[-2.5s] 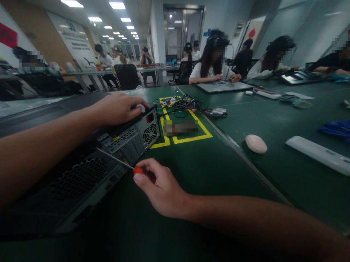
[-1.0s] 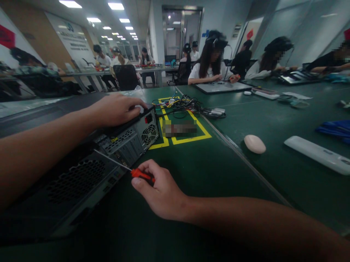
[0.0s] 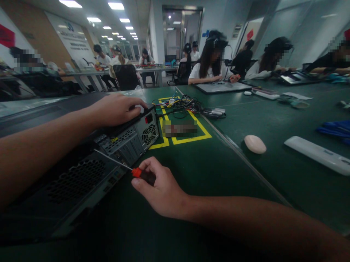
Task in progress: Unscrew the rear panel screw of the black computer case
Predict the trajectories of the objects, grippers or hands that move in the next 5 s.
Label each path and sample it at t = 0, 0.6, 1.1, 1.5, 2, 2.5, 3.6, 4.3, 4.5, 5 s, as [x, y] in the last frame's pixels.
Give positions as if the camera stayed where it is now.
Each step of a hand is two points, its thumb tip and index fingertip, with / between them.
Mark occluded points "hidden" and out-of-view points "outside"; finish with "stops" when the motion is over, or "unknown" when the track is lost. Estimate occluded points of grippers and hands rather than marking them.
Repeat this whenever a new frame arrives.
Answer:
right hand: [129, 183]/[138, 175] [130, 181]/[137, 175] [131, 179]/[136, 177] [133, 173]/[135, 181] [131, 180]/[139, 174] [131, 179]/[138, 175] [132, 175]/[135, 178] [130, 181]/[138, 175] [130, 180]/[138, 175] [132, 177]/[137, 177]

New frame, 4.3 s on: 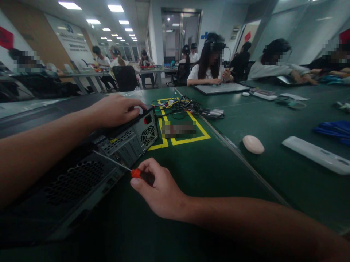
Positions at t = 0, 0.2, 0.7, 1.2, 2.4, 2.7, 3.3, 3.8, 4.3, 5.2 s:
right hand: [128, 182]/[137, 176] [129, 181]/[136, 176] [130, 178]/[135, 178] [127, 185]/[136, 174] [129, 180]/[135, 177] [130, 176]/[135, 183] [129, 183]/[135, 177] [129, 184]/[135, 175] [132, 182]/[140, 178] [130, 183]/[139, 174]

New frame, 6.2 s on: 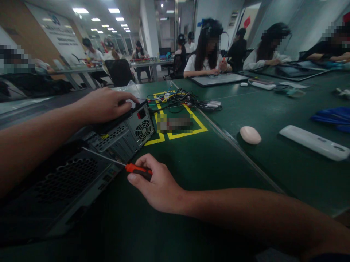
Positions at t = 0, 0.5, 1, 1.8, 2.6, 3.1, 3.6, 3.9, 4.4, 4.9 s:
right hand: [126, 177]/[136, 173] [125, 175]/[133, 175] [123, 182]/[135, 169] [124, 176]/[135, 172] [128, 168]/[132, 176] [124, 179]/[135, 171] [123, 179]/[134, 171] [123, 178]/[134, 171] [123, 174]/[132, 174] [123, 173]/[130, 172]

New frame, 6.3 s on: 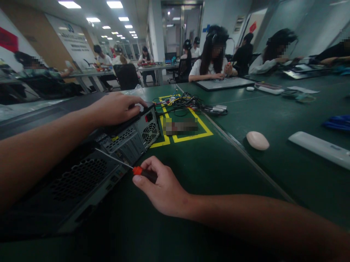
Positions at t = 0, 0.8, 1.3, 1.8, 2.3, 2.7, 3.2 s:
right hand: [131, 179]/[139, 175] [131, 175]/[137, 173] [131, 179]/[139, 173] [131, 178]/[139, 173] [131, 178]/[139, 174] [131, 177]/[138, 174] [133, 172]/[135, 177]

